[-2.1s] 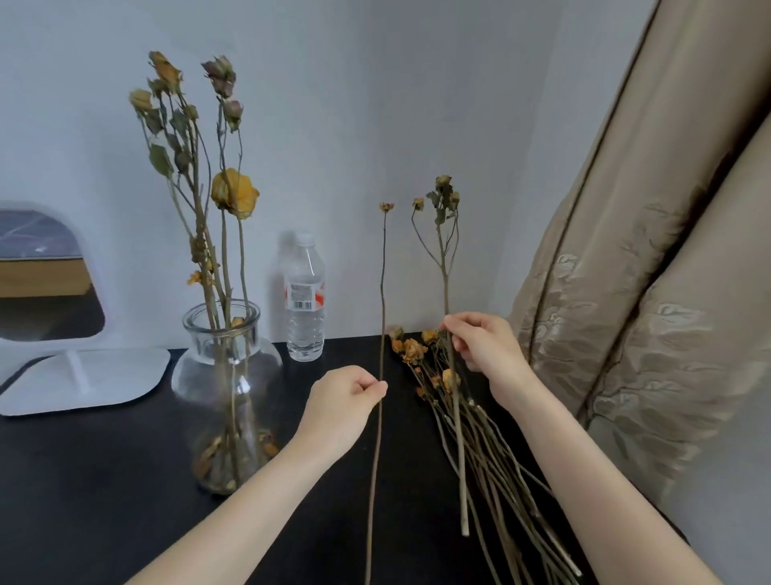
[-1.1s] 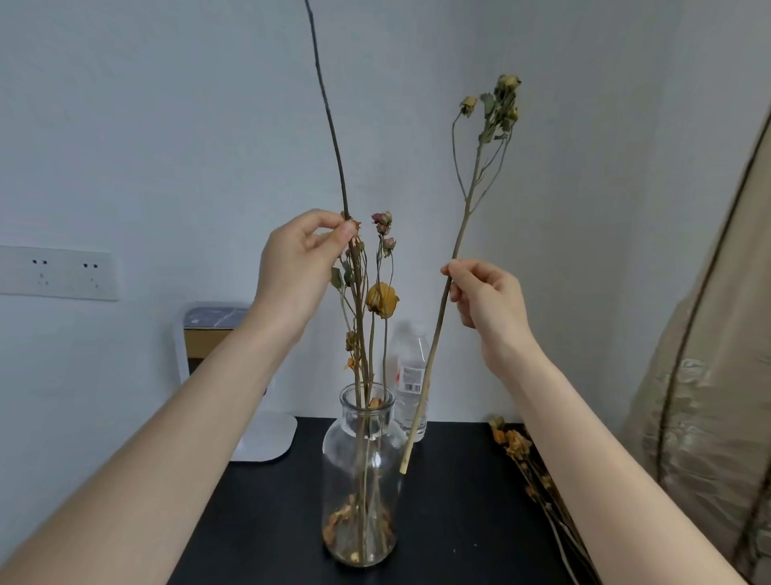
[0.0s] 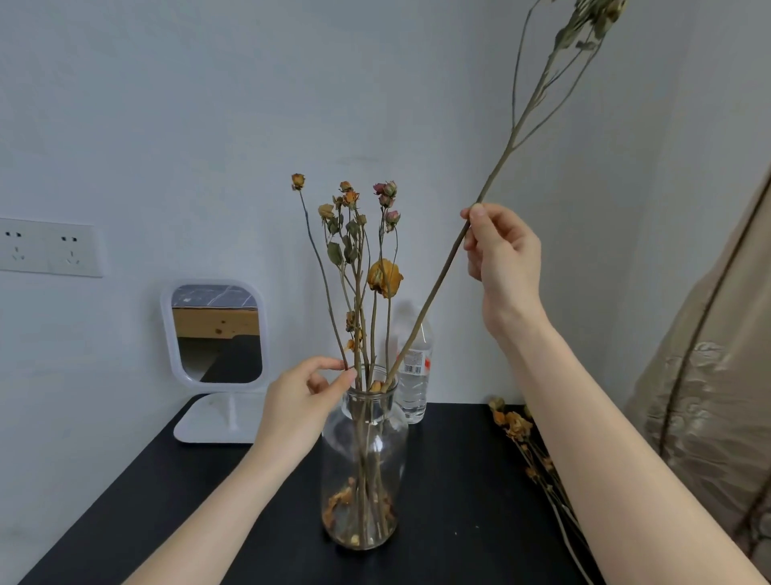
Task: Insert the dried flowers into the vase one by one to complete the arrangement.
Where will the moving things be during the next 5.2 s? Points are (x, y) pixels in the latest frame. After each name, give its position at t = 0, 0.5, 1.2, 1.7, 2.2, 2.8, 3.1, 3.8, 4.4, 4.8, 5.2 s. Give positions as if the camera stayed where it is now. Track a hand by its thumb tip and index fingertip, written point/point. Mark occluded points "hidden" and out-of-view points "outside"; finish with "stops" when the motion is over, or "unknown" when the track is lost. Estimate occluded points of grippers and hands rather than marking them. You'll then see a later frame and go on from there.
branched dried rose spray with leaves: (484, 193) (444, 207) (384, 322) (377, 334) (382, 330) stops
long dried orange rose with dangling petal: hidden hidden hidden hidden hidden (596, 582) (596, 582) (582, 568) (544, 564) (514, 540) (493, 483)
short dried red rosebud: hidden hidden hidden hidden hidden hidden hidden hidden (597, 576) (577, 558) (541, 451)
left hand: (351, 370)/(350, 363) (400, 411)/(372, 382) (397, 412)/(372, 391) (397, 412)/(372, 391) (392, 416)/(349, 382) (541, 524)/(542, 520) (572, 525)/(561, 550) (551, 504)/(545, 526) (529, 512)/(519, 527) (508, 491)/(505, 521) (493, 424)/(490, 433)
right hand: (474, 210)/(462, 216) (435, 237)/(420, 242) (375, 356)/(378, 369) (369, 357)/(374, 368) (393, 352)/(397, 368) (561, 448)/(557, 465) (588, 514)/(595, 519) (582, 510)/(593, 520) (551, 520)/(565, 530) (542, 503)/(555, 517) (536, 388)/(532, 398)

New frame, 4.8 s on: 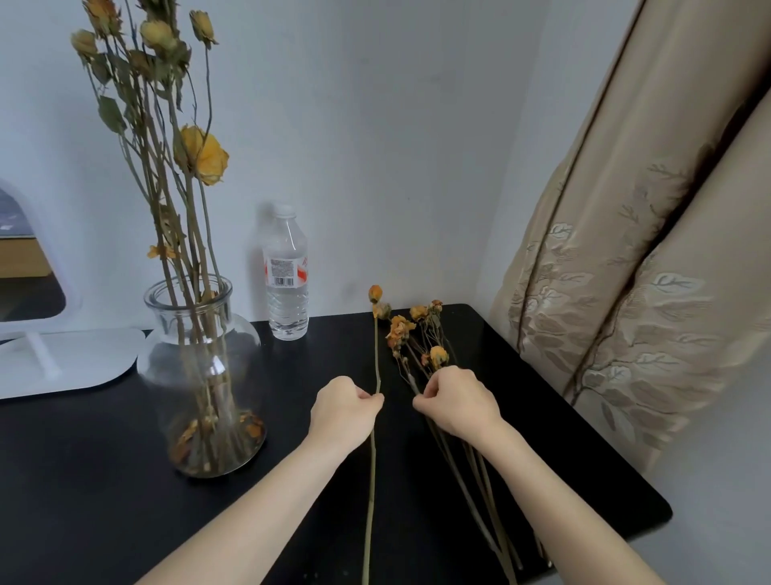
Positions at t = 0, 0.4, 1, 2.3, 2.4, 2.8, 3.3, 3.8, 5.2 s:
long dried orange rose with dangling petal: (373, 434) (336, 386) (5, 26) outside (69, 99) (137, 241) (151, 247) (140, 246) (137, 228)
short dried red rosebud: (440, 434) (404, 346) (322, 201) (242, 141) (238, 143) (226, 161) (223, 130) (228, 66) (180, 293)
left hand: (379, 389)/(375, 417) (353, 325)/(352, 336) (89, 114)/(98, 134) (68, 76)/(82, 97) (111, 130)/(118, 149) (167, 258)/(163, 267) (177, 270)/(177, 273) (173, 269)/(161, 273) (229, 342)/(189, 298)
right hand: (412, 394)/(423, 404) (400, 284)/(397, 295) (340, 146)/(332, 173) (265, 94)/(248, 106) (261, 95)/(242, 107) (248, 117)/(232, 129) (245, 92)/(230, 104) (255, 37)/(242, 53) (183, 282)/(194, 290)

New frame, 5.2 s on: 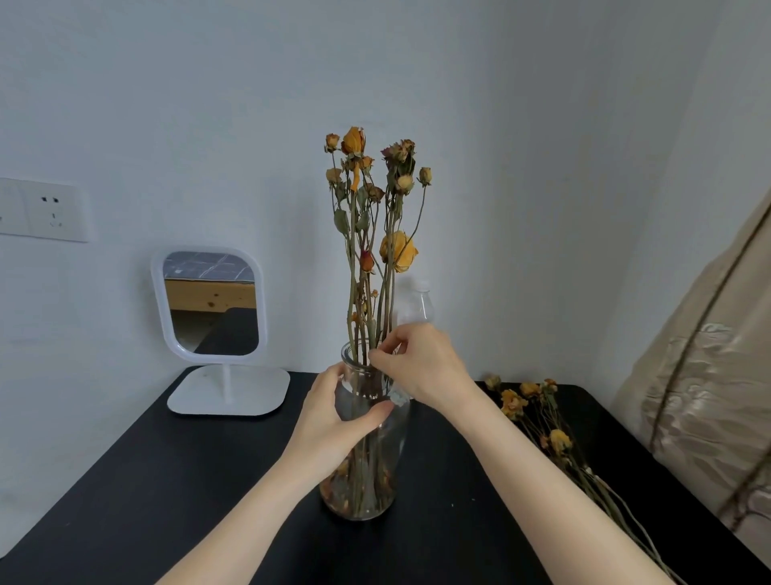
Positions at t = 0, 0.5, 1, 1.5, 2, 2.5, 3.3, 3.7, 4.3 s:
thin dried stem with tiny bud: hidden hidden hidden (571, 547) (550, 541) (538, 540) (512, 535) (510, 537) (506, 540)
dried yellow rose with red-tinged petals: hidden hidden hidden (593, 514) (589, 519) (587, 521) (583, 514) (586, 484) (587, 470)
left hand: (394, 400)/(361, 357) (394, 398)/(363, 358) (433, 483)/(429, 464) (560, 515)/(548, 524) (547, 498)/(540, 507) (530, 499)/(515, 505) (506, 497)/(493, 511) (503, 495)/(488, 512) (500, 497)/(489, 517)
right hand: (367, 346)/(374, 353) (370, 347)/(369, 349) (472, 411)/(467, 406) (586, 488)/(583, 485) (566, 498)/(581, 494) (573, 502)/(585, 498) (574, 492)/(576, 490) (558, 471)/(579, 482) (567, 416)/(583, 445)

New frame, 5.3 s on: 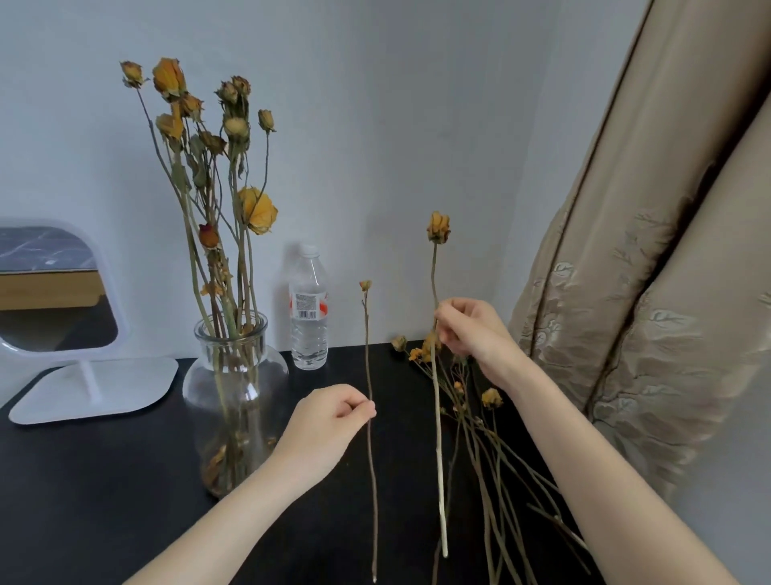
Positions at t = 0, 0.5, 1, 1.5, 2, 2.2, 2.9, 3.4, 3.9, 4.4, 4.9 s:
thin dried stem with tiny bud: (370, 428) (173, 191) (146, 160) (207, 285) hidden hidden hidden hidden hidden hidden hidden
dried yellow rose with red-tinged petals: (436, 380) (362, 193) (344, 172) (342, 171) (347, 131) (359, 101) (308, 134) (244, 266) (236, 297) (243, 283) (243, 283)
left hand: (372, 402)/(379, 412) (196, 211)/(210, 222) (159, 154)/(172, 165) (212, 274)/(215, 280) (185, 336)/(170, 322) (261, 372)/(225, 329) (256, 359)/(236, 328) (256, 359)/(235, 331) (254, 357)/(231, 334) (239, 371)/(191, 341) (375, 467)/(375, 464)
right hand: (434, 311)/(440, 329) (379, 183)/(374, 189) (356, 169)/(351, 172) (348, 171)/(344, 174) (346, 138)/(339, 140) (361, 107)/(357, 109) (308, 140)/(303, 141) (232, 271)/(234, 276) (230, 311)/(235, 311) (253, 320)/(260, 310) (429, 386)/(428, 381)

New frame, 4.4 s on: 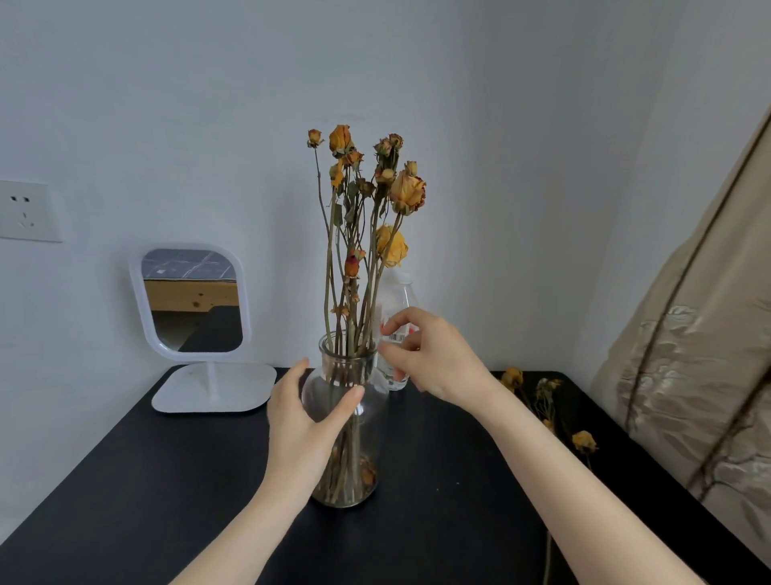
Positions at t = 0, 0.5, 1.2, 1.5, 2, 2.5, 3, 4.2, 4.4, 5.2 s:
forked dried stem with small orange-red blooms: hidden (553, 528) (548, 517) (538, 502) (514, 500) (428, 428) (306, 226) (344, 325) (345, 363) hidden
large dried yellow rose on wavy stem: hidden (574, 487) (581, 491) (599, 468) (607, 438) (539, 330) (466, 243) (455, 247) (459, 208) (456, 132)
left hand: (359, 388)/(313, 356) (478, 498)/(480, 495) (558, 490)/(553, 505) (550, 477)/(544, 490) (527, 468)/(521, 484) (446, 396)/(456, 413) (310, 225)/(332, 243) (347, 320)/(345, 314) (336, 330)/(315, 320) (375, 373)/(350, 339)
right hand: (376, 343)/(382, 334) (527, 423)/(525, 416) (556, 471)/(569, 496) (573, 439)/(579, 458) (588, 410)/(581, 427) (538, 338)/(523, 354) (461, 266)/(443, 281) (450, 278)/(433, 291) (450, 258)/(432, 270) (430, 213)/(410, 224)

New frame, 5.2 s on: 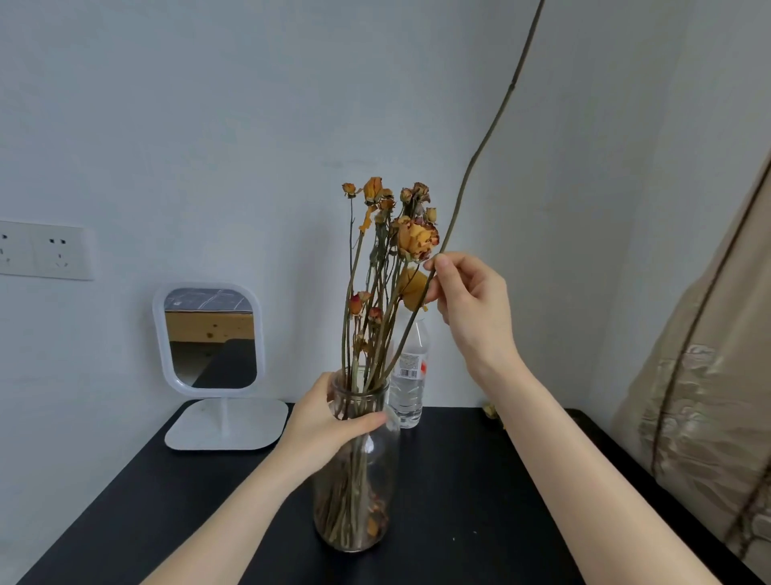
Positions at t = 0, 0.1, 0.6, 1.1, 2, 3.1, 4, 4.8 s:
large dried yellow rose on wavy stem: (465, 181) (455, 186) (392, 285) (389, 302) (383, 343) (401, 340) stops
thick dried stem with greenish bud cluster: hidden hidden hidden hidden hidden outside (596, 579) (557, 538)
slender dried stem with small yellow rose: hidden hidden hidden hidden hidden (614, 556) (621, 565) (617, 528)
left hand: (389, 413)/(363, 377) (388, 413)/(364, 377) (385, 414)/(363, 375) (385, 415)/(364, 375) (384, 415)/(364, 372) (568, 550)/(559, 541) (605, 566)/(585, 571) (561, 515)/(554, 532)
right hand: (442, 256)/(422, 267) (431, 264)/(413, 275) (375, 327)/(371, 344) (371, 331)/(369, 346) (370, 345)/(371, 355) (604, 520)/(601, 509) (609, 546)/(615, 552) (606, 504)/(605, 517)

